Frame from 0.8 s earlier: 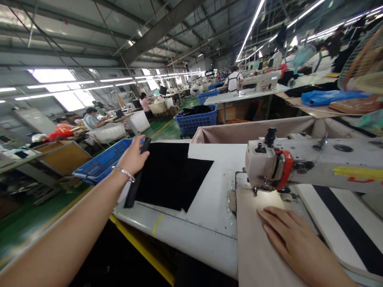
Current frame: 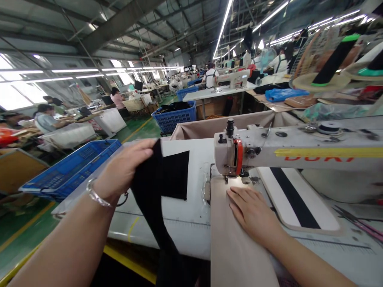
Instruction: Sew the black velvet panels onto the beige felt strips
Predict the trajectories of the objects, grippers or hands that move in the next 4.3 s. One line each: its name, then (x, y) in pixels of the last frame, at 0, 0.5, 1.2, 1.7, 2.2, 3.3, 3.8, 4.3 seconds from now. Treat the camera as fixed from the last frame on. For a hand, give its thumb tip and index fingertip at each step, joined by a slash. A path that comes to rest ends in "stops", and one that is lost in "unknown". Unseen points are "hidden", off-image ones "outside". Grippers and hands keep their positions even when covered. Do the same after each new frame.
beige felt strip: (235, 238) (254, 236) (252, 238) (251, 238) (250, 240) (247, 231) (244, 211) (242, 199)
black velvet panel with zipper: (177, 209) (212, 236) (211, 233) (212, 233) (209, 232) (206, 219) (204, 203) (204, 188)

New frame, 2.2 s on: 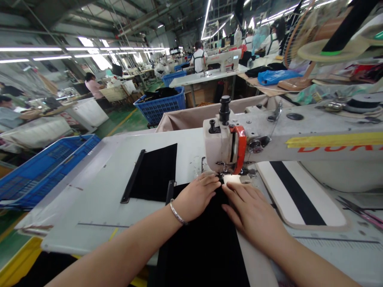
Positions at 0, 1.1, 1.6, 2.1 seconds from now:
beige felt strip: (250, 247) (247, 239) (242, 213) (239, 198)
black velvet panel with zipper: (202, 239) (198, 221) (196, 203) (196, 187)
left hand: (216, 192)/(224, 183) (219, 250)/(232, 224) (229, 256)/(234, 233) (226, 236)/(234, 233)

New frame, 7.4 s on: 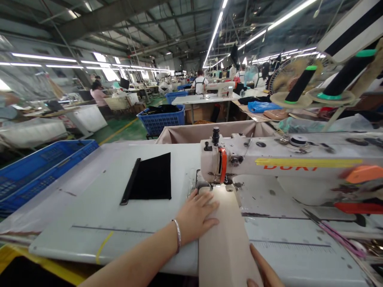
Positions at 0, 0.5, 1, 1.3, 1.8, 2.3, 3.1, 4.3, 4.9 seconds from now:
black velvet panel with zipper: (150, 179) (150, 179) (150, 179) (153, 188) (137, 211) (188, 248) (195, 239) (191, 240) (191, 214)
beige felt strip: (224, 238) (220, 236) (219, 232) (220, 231) (222, 243) (230, 247) (234, 247) (232, 240) (228, 224)
left hand: (219, 223)/(221, 204) (217, 214)/(219, 198) (174, 163)/(177, 159) (167, 170)/(161, 164) (125, 159)/(131, 167) (206, 195)/(205, 195) (211, 203)/(215, 198) outside/(223, 282) (212, 236)/(221, 220)

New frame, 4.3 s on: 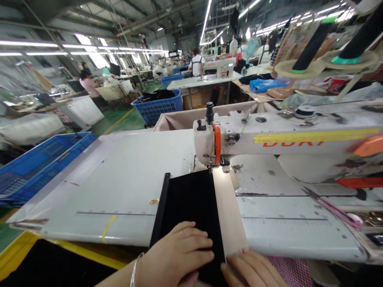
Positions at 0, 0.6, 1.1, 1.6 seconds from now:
black velvet panel with zipper: (189, 219) (188, 196) (188, 180) (187, 163)
beige felt strip: (229, 217) (225, 203) (223, 189) (221, 177)
left hand: (201, 268)/(219, 253) (209, 215)/(218, 200) (209, 218)/(216, 216) (208, 194)/(212, 193)

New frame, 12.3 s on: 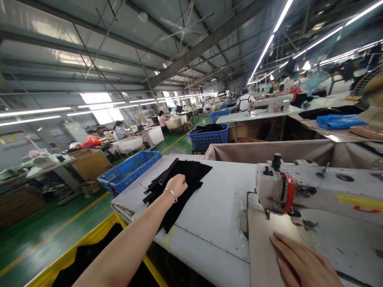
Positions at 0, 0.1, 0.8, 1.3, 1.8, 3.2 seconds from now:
beige felt strip: (272, 249) (273, 252) (281, 279) outside outside (302, 273)
black velvet panel with zipper: (183, 182) (184, 181) (214, 234) (245, 275) (252, 272) (245, 252)
left hand: (187, 182)/(186, 184) (188, 183)/(188, 185) (213, 187)/(211, 187) (263, 225)/(263, 223) (262, 218)/(264, 216) outside
right hand: (283, 264)/(270, 240) (282, 263)/(271, 239) (284, 255)/(272, 234) (285, 252)/(274, 231) (279, 252)/(273, 227) outside

